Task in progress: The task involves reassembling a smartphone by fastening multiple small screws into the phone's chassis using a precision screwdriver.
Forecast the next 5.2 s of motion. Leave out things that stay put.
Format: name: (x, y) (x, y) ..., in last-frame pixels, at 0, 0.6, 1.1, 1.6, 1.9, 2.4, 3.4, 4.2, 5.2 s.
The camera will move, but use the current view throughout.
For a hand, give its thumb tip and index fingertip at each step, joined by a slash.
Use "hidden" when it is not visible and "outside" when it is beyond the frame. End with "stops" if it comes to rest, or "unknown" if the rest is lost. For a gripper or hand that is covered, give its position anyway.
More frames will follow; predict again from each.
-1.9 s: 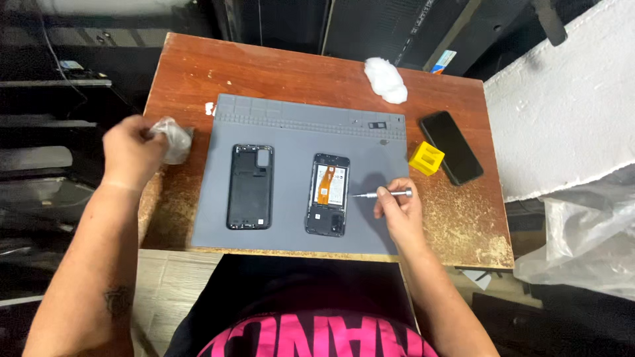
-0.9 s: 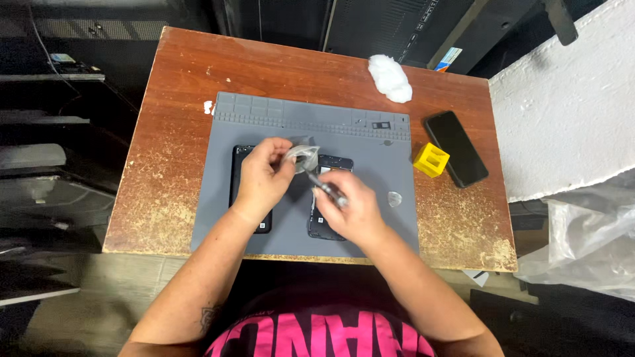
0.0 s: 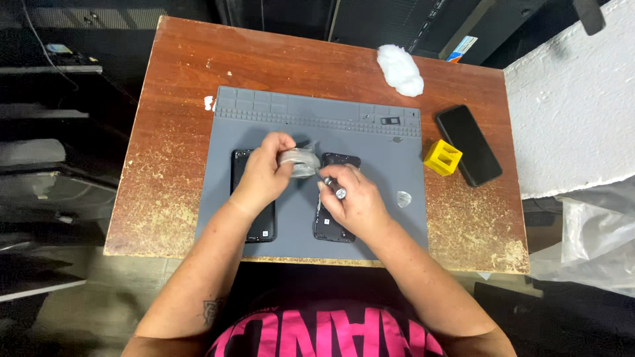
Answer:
left hand: (289, 162)/(294, 150) (301, 169)/(305, 154) (300, 172)/(305, 151) (299, 173)/(303, 151) (300, 173)/(304, 152) (300, 172)/(304, 150) (301, 170)/(307, 155) (298, 161)/(302, 159) (296, 162)/(303, 145)

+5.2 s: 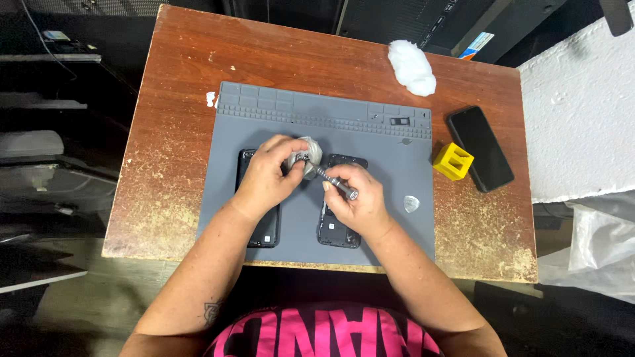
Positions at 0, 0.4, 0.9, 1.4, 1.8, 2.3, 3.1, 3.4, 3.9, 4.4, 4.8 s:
small clear plastic bag of screws: (305, 157) (305, 157) (304, 157) (241, 115) (202, 139) stops
silver precision screwdriver: (336, 182) (336, 182) (339, 183) (392, 171) (409, 191) (390, 209) (397, 227) (394, 232) (393, 234) (416, 221) (413, 217)
left hand: (301, 164)/(310, 147) (303, 163)/(310, 147) (303, 164)/(309, 148) (238, 128)/(240, 106) (196, 146)/(186, 143) (340, 218)/(340, 210) (352, 218)/(353, 221) (351, 219)/(352, 222) (351, 218)/(352, 220) (345, 224)/(353, 216) (356, 253)/(359, 225)
right hand: (327, 180)/(330, 173) (326, 181)/(329, 173) (330, 182)/(332, 174) (397, 170)/(397, 165) (419, 186)/(413, 187) (401, 197)/(390, 205) (401, 223)/(396, 221) (395, 233)/(394, 227) (386, 233)/(390, 228) (414, 223)/(416, 216) (407, 219)/(409, 206)

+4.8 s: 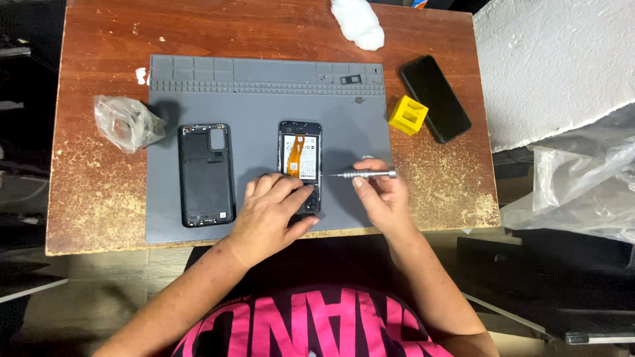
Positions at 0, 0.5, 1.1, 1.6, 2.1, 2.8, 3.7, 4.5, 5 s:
silver precision screwdriver: (364, 174) (367, 169) (368, 170) (372, 169) (374, 174) (359, 181) (335, 185) (336, 161) (328, 165)
opened smartphone chassis with exposed battery: (299, 169) (299, 169) (299, 169) (300, 167) (307, 172) (305, 179) (313, 185) stops
left hand: (313, 217)/(312, 189) (312, 219)/(311, 185) (308, 219)/(312, 182) (328, 221)/(301, 147) (298, 220)/(304, 151) (286, 222)/(287, 160) (283, 216)/(288, 150) (278, 214)/(280, 157) (286, 216)/(294, 182)
right hand: (359, 176)/(360, 163) (361, 172)/(361, 165) (366, 173)/(364, 164) (367, 172)/(366, 164) (371, 175)/(369, 168) (352, 184)/(350, 177) (321, 187)/(323, 178) (332, 162)/(331, 155) (323, 165)/(324, 157)

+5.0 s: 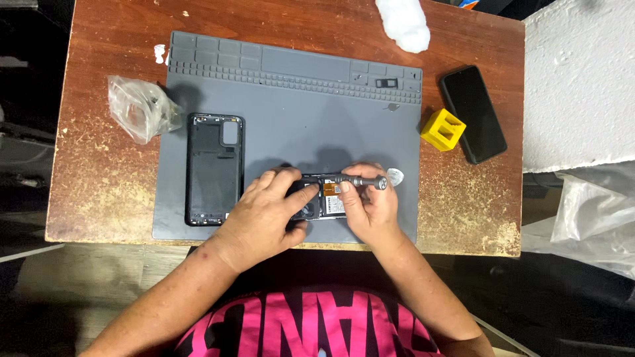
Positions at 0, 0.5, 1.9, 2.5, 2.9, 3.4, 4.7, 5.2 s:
right hand: (350, 180)/(352, 171) (343, 181)/(347, 172) (346, 174)/(348, 162) (342, 182)/(342, 166) (338, 183)/(339, 170) (338, 186)/(335, 173) (337, 185)/(336, 171) (333, 183)/(335, 168)

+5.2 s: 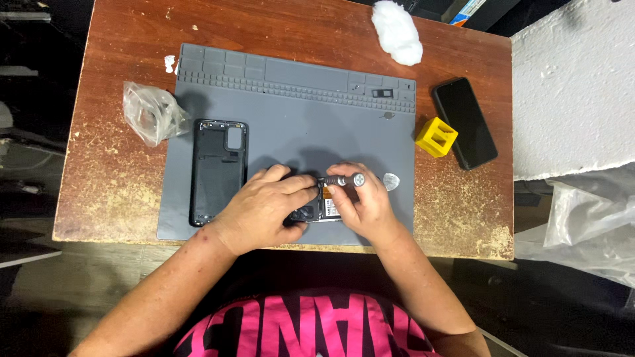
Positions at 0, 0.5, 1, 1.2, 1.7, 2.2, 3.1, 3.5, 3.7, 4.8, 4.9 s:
silver precision screwdriver: (342, 180) (334, 171) (329, 169) (329, 164) (334, 160) (344, 157) (335, 159) (327, 163) (330, 159) (411, 153) (409, 164)
left hand: (302, 227)/(313, 197) (306, 180)/(312, 166) (339, 181)/(331, 175) (337, 180)/(338, 167) (338, 178)/(327, 166) (340, 173)/(339, 161) (335, 174)/(327, 169) (335, 180)/(325, 173) (335, 177)/(323, 170) (305, 230)/(313, 180) (308, 232)/(312, 179)
right hand: (332, 184)/(334, 170) (315, 181)/(329, 169) (318, 175)/(339, 173) (323, 194)/(326, 140) (320, 186)/(337, 128) (317, 178)/(337, 126) (319, 183)/(337, 129) (318, 181)/(331, 131) (317, 182)/(331, 133) (394, 157)/(410, 141) (402, 164)/(406, 150)

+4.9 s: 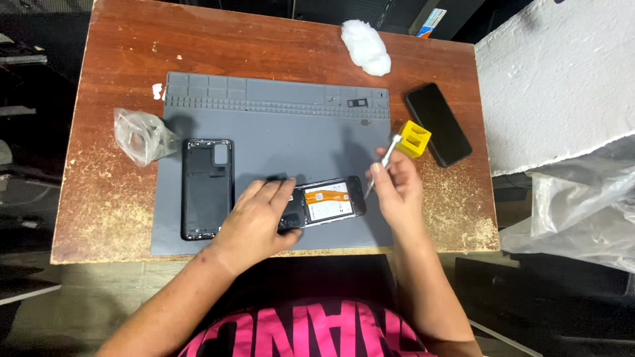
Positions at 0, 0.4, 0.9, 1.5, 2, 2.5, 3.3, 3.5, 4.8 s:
silver precision screwdriver: (384, 163) (347, 165) (372, 107) (372, 105) (371, 104) (370, 156) (346, 200) (345, 200) (330, 196)
opened smartphone chassis with exposed battery: (319, 202) (308, 188) (299, 175) stops
left hand: (296, 236)/(296, 185) (301, 229)/(278, 172) (305, 224)/(305, 187) (303, 223)/(297, 205) (304, 222)/(297, 207) (299, 224)/(293, 212) (298, 225)/(304, 218) (297, 225)/(305, 218) (334, 206)/(326, 198)
right hand: (377, 163)/(381, 150) (343, 175)/(341, 167) (355, 112)/(361, 103) (361, 106)/(372, 101) (360, 104)/(370, 100) (367, 153)/(369, 144) (341, 203)/(342, 193) (341, 202)/(341, 193) (318, 214)/(338, 198)

